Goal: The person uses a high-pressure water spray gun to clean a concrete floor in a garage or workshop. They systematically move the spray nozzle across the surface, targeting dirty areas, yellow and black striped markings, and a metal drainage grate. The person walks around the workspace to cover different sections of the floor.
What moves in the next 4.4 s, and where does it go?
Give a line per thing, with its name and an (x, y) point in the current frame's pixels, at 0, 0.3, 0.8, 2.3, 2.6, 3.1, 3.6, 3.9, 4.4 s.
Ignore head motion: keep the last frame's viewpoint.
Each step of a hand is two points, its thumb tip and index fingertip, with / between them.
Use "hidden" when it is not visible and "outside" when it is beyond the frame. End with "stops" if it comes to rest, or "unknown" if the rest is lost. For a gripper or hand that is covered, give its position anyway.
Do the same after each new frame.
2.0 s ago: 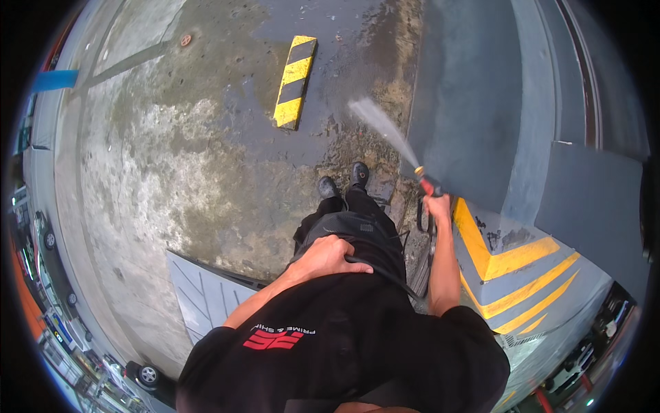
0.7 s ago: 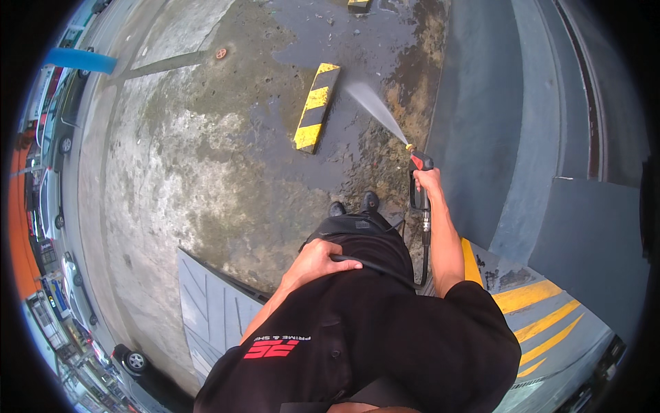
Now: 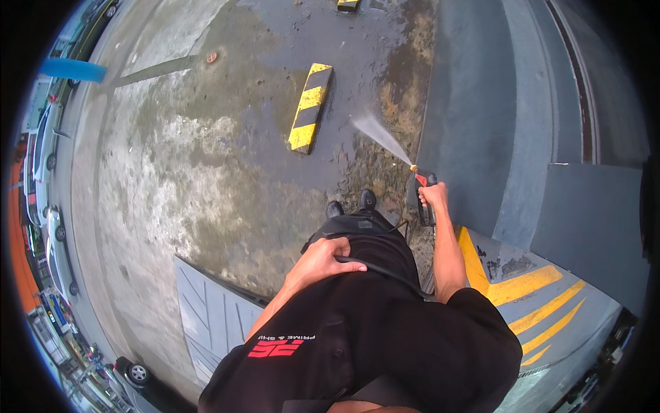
black and red pressure washer spray gun: (426, 187) (431, 177) (428, 148) (447, 152) (441, 182) (422, 261) (402, 233) (403, 220) (395, 247)
black pressure washer hose: (382, 269) (382, 276) (387, 270) (403, 265) (393, 287) (359, 336) (330, 333) (334, 336) (340, 338)
left hand: (364, 268)/(339, 258) (364, 275)/(340, 264) (369, 272)/(348, 266) (384, 271)/(360, 266) (376, 289)/(354, 282) (348, 335)/(335, 321) (311, 329)/(301, 318) (315, 336)/(306, 325) (323, 335)/(313, 324)
right hand: (422, 186)/(423, 190) (425, 177)/(426, 182) (421, 150)/(422, 154) (442, 155)/(446, 158) (436, 185)/(438, 188) (418, 265)/(419, 267) (396, 237)/(397, 238) (396, 226)/(397, 228) (390, 251)/(391, 252)

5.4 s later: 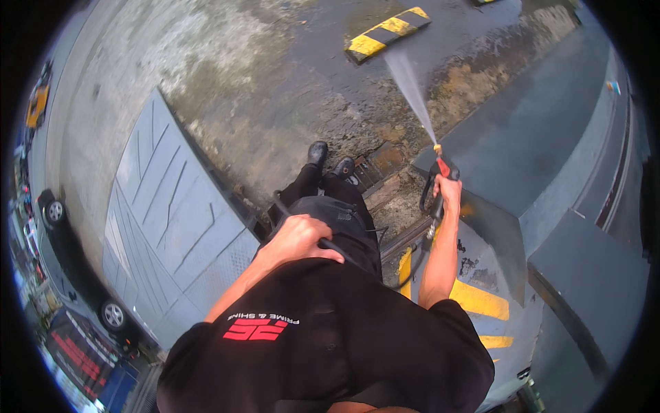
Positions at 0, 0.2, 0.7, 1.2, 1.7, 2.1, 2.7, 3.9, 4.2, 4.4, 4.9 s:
black and red pressure washer spray gun: (442, 177) (427, 196) (412, 173) (404, 151) (399, 126) (403, 104) (418, 84) (463, 66) (471, 55) (473, 51) (445, 83)
black pressure washer hose: (351, 259) (361, 262) (366, 256) (365, 248) (357, 212) (338, 146) (324, 57) (471, 33) (470, 30) (464, 33) (409, 61)
left hand: (339, 261)/(323, 238) (352, 265)/(335, 243) (359, 261)/(337, 239) (353, 252)/(332, 232) (341, 212)/(319, 197) (317, 134)/(301, 129) (302, 48)/(285, 34) (454, 19)/(439, 2) (454, 17)/(438, 1) (448, 22)/(430, 5) (389, 59)/(370, 36)
right hand: (437, 180)/(437, 181) (423, 200)/(425, 203) (409, 179)/(410, 181) (402, 156)/(404, 160) (396, 131)/(401, 131) (396, 107)/(398, 108) (409, 87)/(409, 88) (456, 65)/(456, 67) (464, 53)/(463, 55) (465, 50)/(465, 52) (438, 84)/(439, 87)

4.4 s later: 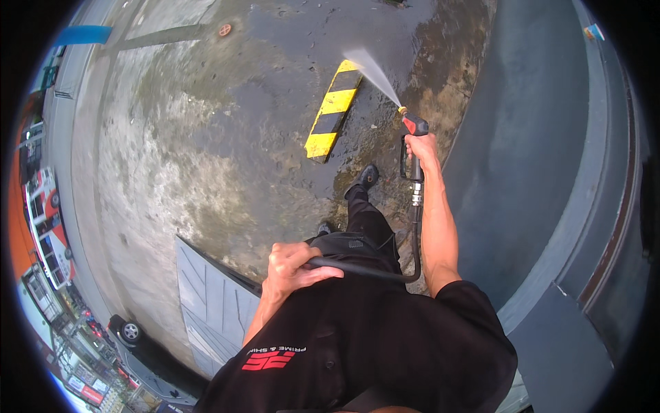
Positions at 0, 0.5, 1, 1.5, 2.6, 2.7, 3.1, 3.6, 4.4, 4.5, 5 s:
black and red pressure washer spray gun: (415, 133) (394, 213) (383, 251) (422, 247) (476, 171) (478, 161) (480, 119) (500, 85) (490, 41) (490, 39) (492, 75)
black pressure washer hose: (359, 268) (321, 338) (316, 351) (333, 334) (414, 248) (420, 231) (448, 159) (488, 103) (510, 92) (506, 99) (490, 153)
left hand: (339, 271)/(316, 259) (311, 336)/(292, 323) (306, 349)/(292, 337) (316, 330)/(306, 319) (396, 242)/(372, 232) (403, 224)/(376, 216) (429, 149)/(399, 147) (474, 91)/(445, 93) (500, 87)/(479, 94) (496, 96)/(475, 103) (479, 156)/(455, 156)
right hand: (406, 139)/(407, 141) (387, 217)/(389, 220) (376, 255)/(377, 257) (415, 247)/(416, 249) (468, 172)/(469, 173) (469, 162)/(469, 164) (478, 124)/(479, 126) (493, 87)/(495, 88) (485, 43)/(487, 45) (486, 42)/(487, 44) (488, 81)/(489, 83)

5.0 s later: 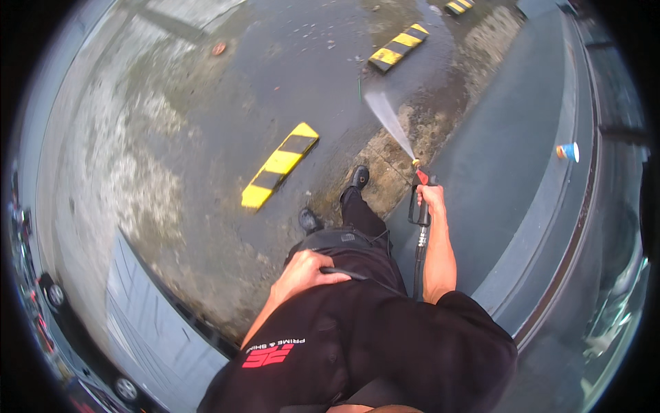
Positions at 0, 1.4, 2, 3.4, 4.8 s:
black and red pressure washer spray gun: (424, 184) (252, 162) (151, 244) outside outside
black pressure washer hose: (361, 277) (214, 361) (177, 384) outside outside
left hand: (345, 279)/(329, 270) (216, 369)/(214, 372) (184, 388)/(193, 392) outside outside
right hand: (418, 188)/(418, 191) (240, 157)/(240, 160) (148, 262)/(152, 260) outside outside

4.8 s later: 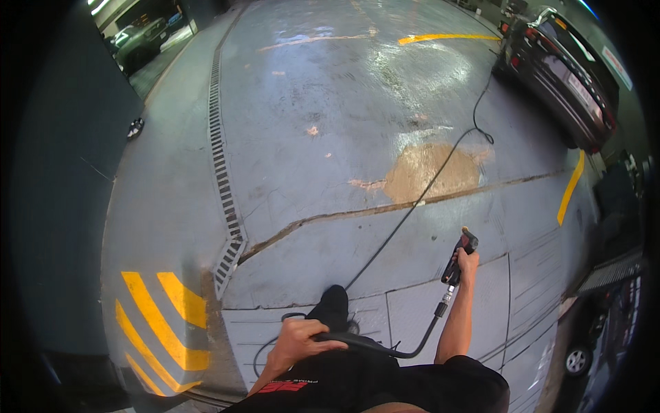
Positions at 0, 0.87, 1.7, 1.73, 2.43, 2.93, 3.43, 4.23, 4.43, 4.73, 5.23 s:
black and red pressure washer spray gun: (462, 252) (443, 232) (468, 99) (465, 96) (455, 50) (457, 42) (459, 24) (468, 11) (469, 4) stops
black pressure washer hose: (366, 344) (421, 94) (428, 22) (427, 21) outside outside outside outside outside outside outside
left hand: (342, 345)/(322, 335) (400, 84)/(389, 88) (412, 11)/(406, 11) (410, 9)/(405, 9) outside outside outside outside outside outside outside
right hand: (460, 252)/(459, 255) (440, 225)/(440, 230) (464, 95)/(463, 98) (462, 92)/(461, 95) (454, 49)/(454, 49) (457, 41)/(457, 43) (458, 23)/(457, 23) (468, 11)/(467, 11) (469, 4)/(469, 4) stops

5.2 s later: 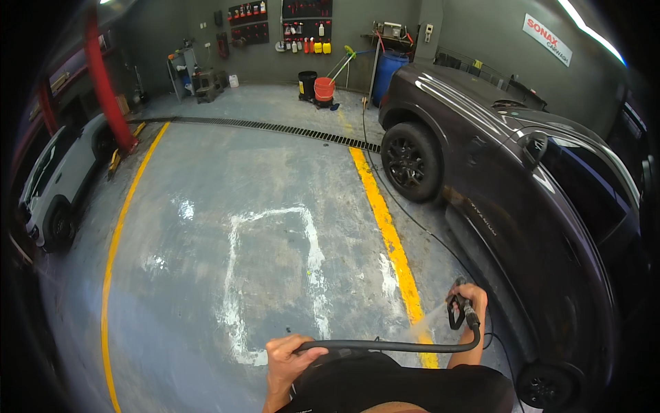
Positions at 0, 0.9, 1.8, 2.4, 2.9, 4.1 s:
black and red pressure washer spray gun: (459, 304) (399, 201) (362, 128) (363, 102) (357, 96) (361, 79)
black pressure washer hose: (379, 346) (334, 209) (332, 140) (343, 111) (348, 99) (379, 80)
left hand: (328, 347)/(313, 341) (283, 135)/(280, 138) (309, 80)/(309, 82) (329, 63)/(328, 65) (345, 58)/(344, 60) (343, 59)/(341, 60)
right hand: (453, 294)/(452, 299) (398, 195)/(395, 197) (369, 124)/(365, 127) (370, 100)/(367, 102) (363, 96)/(360, 98) (368, 79)/(366, 83)

